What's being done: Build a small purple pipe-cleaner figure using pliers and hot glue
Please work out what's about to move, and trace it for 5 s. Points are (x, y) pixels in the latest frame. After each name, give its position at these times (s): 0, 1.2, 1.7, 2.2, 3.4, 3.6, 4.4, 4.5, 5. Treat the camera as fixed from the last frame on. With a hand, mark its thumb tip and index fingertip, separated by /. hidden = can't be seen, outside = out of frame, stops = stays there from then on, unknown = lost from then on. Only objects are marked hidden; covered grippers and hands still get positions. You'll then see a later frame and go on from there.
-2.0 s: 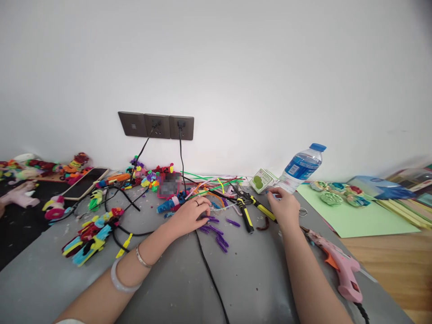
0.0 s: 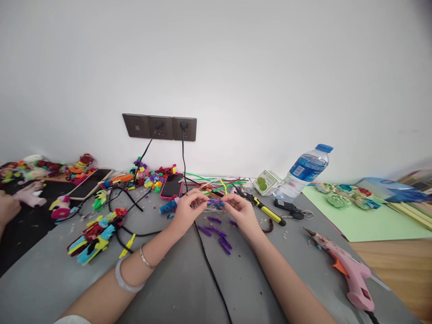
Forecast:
pink hot glue gun: (348, 265) (350, 266) (322, 207) (258, 193) (240, 200) (240, 199) (242, 197) stops
purple pipe-cleaner piece: (215, 202) (212, 199) (211, 196) (208, 193) stops
left hand: (207, 202)/(208, 202) (205, 199)/(206, 201) (202, 197)/(204, 199) (198, 194)/(201, 195) stops
right hand: (221, 202)/(221, 202) (338, 271)/(354, 290) (298, 215)/(293, 212) (261, 201)/(254, 223) (243, 210)/(246, 227) (243, 209)/(240, 224) (245, 207)/(242, 221) stops

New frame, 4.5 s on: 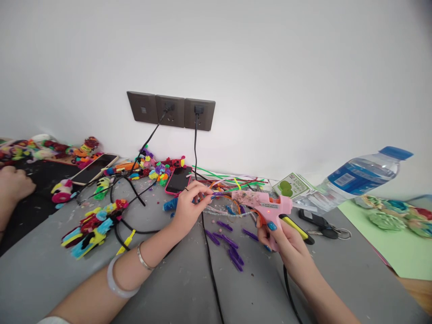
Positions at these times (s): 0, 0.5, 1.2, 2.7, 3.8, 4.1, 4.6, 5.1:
pink hot glue gun: (267, 208) (268, 206) (274, 205) (388, 300) stops
purple pipe-cleaner piece: (218, 194) (218, 193) (217, 191) (220, 197) (222, 203) stops
purple pipe-cleaner piece: (250, 234) (250, 234) (250, 234) (250, 234) (234, 199) (235, 200) (231, 203) (229, 205)
left hand: (210, 194)/(212, 196) (209, 193)/(211, 195) (207, 193)/(210, 194) (212, 197)/(215, 198) (218, 201)/(217, 203) stops
right hand: (269, 219)/(261, 234) (270, 219)/(262, 232) (269, 220)/(271, 233) (323, 278)/(328, 279) (232, 198)/(235, 202) (234, 198)/(239, 205) (232, 200)/(234, 205) (227, 200)/(233, 206)

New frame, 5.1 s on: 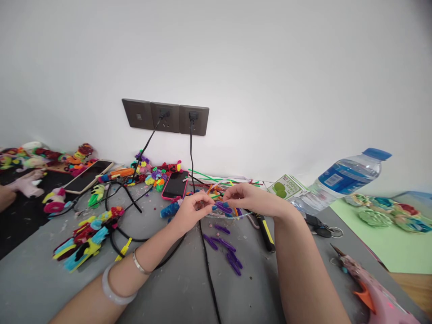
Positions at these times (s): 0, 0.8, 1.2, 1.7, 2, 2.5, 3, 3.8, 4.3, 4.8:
purple pipe-cleaner piece: (220, 207) (220, 207) (219, 205) (216, 199) (213, 198) (212, 196) stops
purple pipe-cleaner piece: (226, 209) (224, 209) (224, 209) (217, 197) (214, 196) stops
right hand: (224, 204)/(230, 210) (223, 206)/(225, 210) (223, 207)/(226, 210) (215, 195)/(217, 201) (213, 195)/(214, 198) (212, 193)/(213, 199) (211, 194)/(214, 199) (211, 193)/(213, 197) (211, 195)/(214, 198) (211, 191)/(212, 195)

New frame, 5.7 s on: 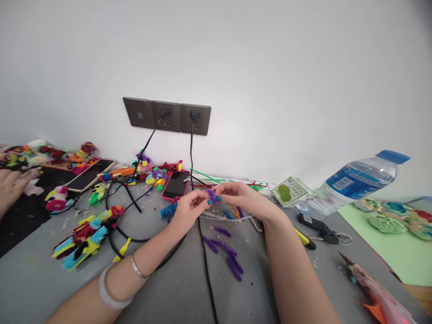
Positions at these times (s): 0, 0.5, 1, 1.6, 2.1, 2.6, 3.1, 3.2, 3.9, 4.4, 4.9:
purple pipe-cleaner piece: (212, 195) (211, 196) (212, 197) (215, 204) (216, 209) (212, 206) (204, 196) (204, 196) (209, 196) stops
purple pipe-cleaner piece: (213, 195) (212, 196) (212, 197) (216, 203) (217, 208) (213, 205) (207, 195) (206, 195) (210, 194) stops
left hand: (214, 201)/(209, 203) (214, 202)/(211, 204) (214, 203)/(210, 204) (214, 208)/(215, 195) (215, 213)/(220, 206) (213, 211)/(211, 205) (209, 197)/(204, 195) (210, 197)/(205, 195) (210, 197)/(208, 195) (211, 199)/(208, 198) (211, 200)/(206, 199)
right hand: (214, 198)/(215, 201) (213, 199)/(216, 203) (212, 199)/(216, 205) (219, 206)/(220, 210) (222, 211)/(224, 214) (222, 198)/(222, 200) (212, 200)/(212, 196) (211, 199)/(212, 197) (215, 195)/(213, 194) stops

